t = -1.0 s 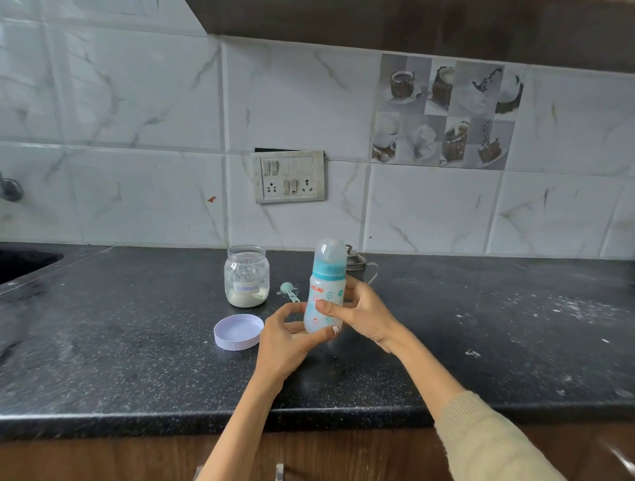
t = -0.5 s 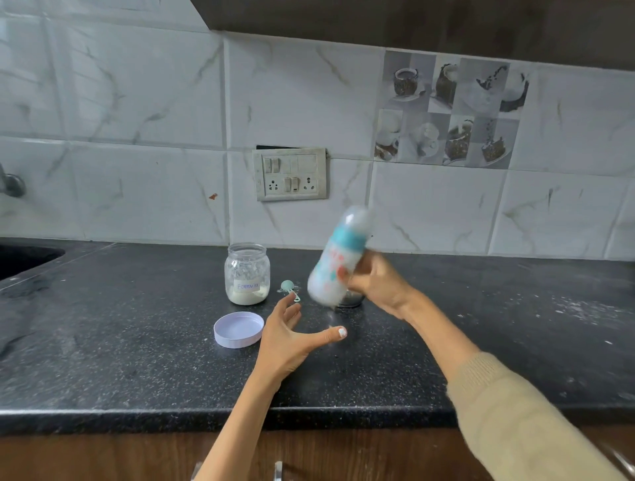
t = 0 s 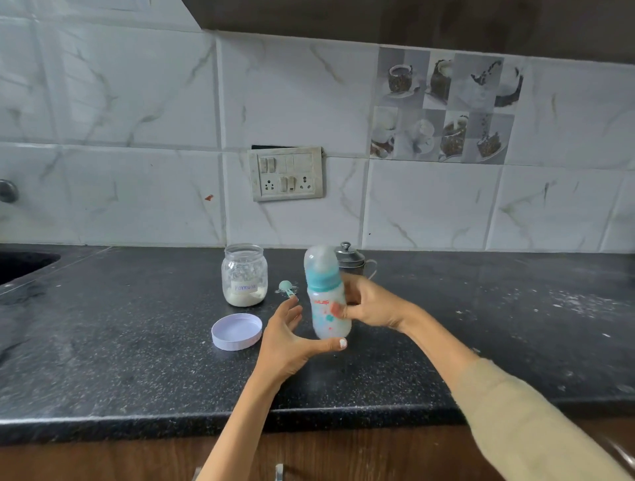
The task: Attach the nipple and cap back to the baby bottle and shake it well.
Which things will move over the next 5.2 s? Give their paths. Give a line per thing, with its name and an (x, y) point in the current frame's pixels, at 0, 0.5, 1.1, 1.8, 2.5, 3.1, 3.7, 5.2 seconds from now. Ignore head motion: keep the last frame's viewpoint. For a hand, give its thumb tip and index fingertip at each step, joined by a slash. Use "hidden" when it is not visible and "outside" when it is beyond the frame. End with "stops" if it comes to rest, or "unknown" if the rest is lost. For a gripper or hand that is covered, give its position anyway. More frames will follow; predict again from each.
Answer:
baby bottle with teal collar: (326, 294) (332, 279) (324, 286) (332, 274) (315, 284) (318, 302) (315, 303) (402, 277)
left hand: (348, 350)/(298, 298) (345, 350)/(298, 299) (345, 350)/(298, 300) (345, 353)/(299, 300) (341, 351)/(307, 300) (324, 322)/(324, 301) (299, 317)/(305, 302) (389, 284)/(387, 275)
right hand: (323, 302)/(320, 278) (328, 290)/(325, 272) (323, 298)/(318, 275) (325, 286)/(323, 265) (318, 289)/(315, 265) (321, 314)/(318, 288) (331, 321)/(327, 302) (410, 294)/(410, 278)

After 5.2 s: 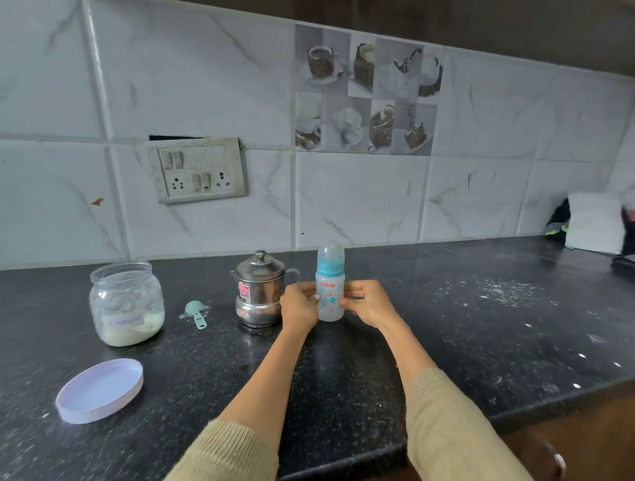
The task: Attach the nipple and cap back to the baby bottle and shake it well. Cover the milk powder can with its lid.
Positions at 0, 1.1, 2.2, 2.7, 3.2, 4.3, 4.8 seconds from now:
lavender jar lid: (100, 390) (104, 387) (146, 239) (119, 270) (125, 272) stops
left hand: (316, 294)/(315, 283) (144, 399)/(72, 386) (141, 288)/(78, 275) (152, 287)/(123, 280) (151, 287)/(122, 282) (149, 286)/(124, 280) (150, 287)/(120, 285)
right hand: (339, 303)/(340, 284) (117, 418)/(151, 353) (117, 270)/(139, 215) (126, 293)/(87, 267) (94, 291)/(110, 266) (75, 254)/(144, 251) (94, 287)/(114, 263)

